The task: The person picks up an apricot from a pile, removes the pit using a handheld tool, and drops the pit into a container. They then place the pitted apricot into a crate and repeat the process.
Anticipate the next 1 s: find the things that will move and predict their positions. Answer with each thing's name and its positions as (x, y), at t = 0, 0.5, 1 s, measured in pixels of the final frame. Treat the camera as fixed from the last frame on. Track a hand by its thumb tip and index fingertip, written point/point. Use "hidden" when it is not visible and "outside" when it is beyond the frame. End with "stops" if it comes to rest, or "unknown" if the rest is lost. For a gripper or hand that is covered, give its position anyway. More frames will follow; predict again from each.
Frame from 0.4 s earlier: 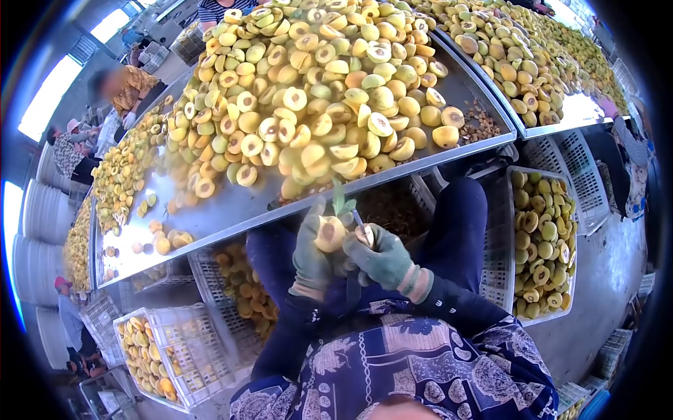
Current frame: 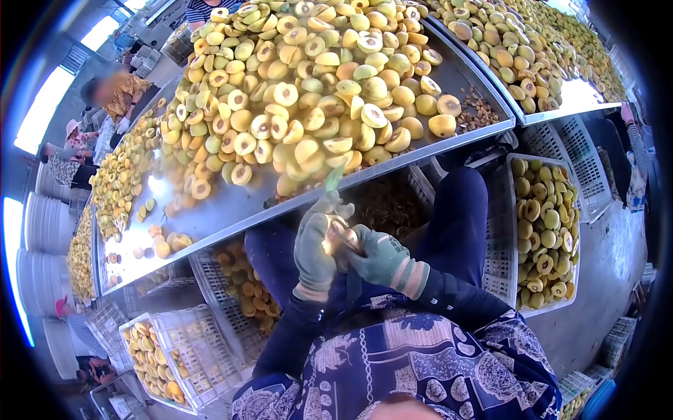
yellow apricot half with a green leaf: (333, 236) (339, 246) (344, 251)
metal pitting tool: (349, 238) (352, 251) (357, 258)
left hand: (314, 219)/(334, 203) (322, 224)/(345, 214) (342, 230)/(358, 224)
right hand: (344, 255)/(349, 243) (347, 262)/(345, 250) (350, 272)/(345, 263)

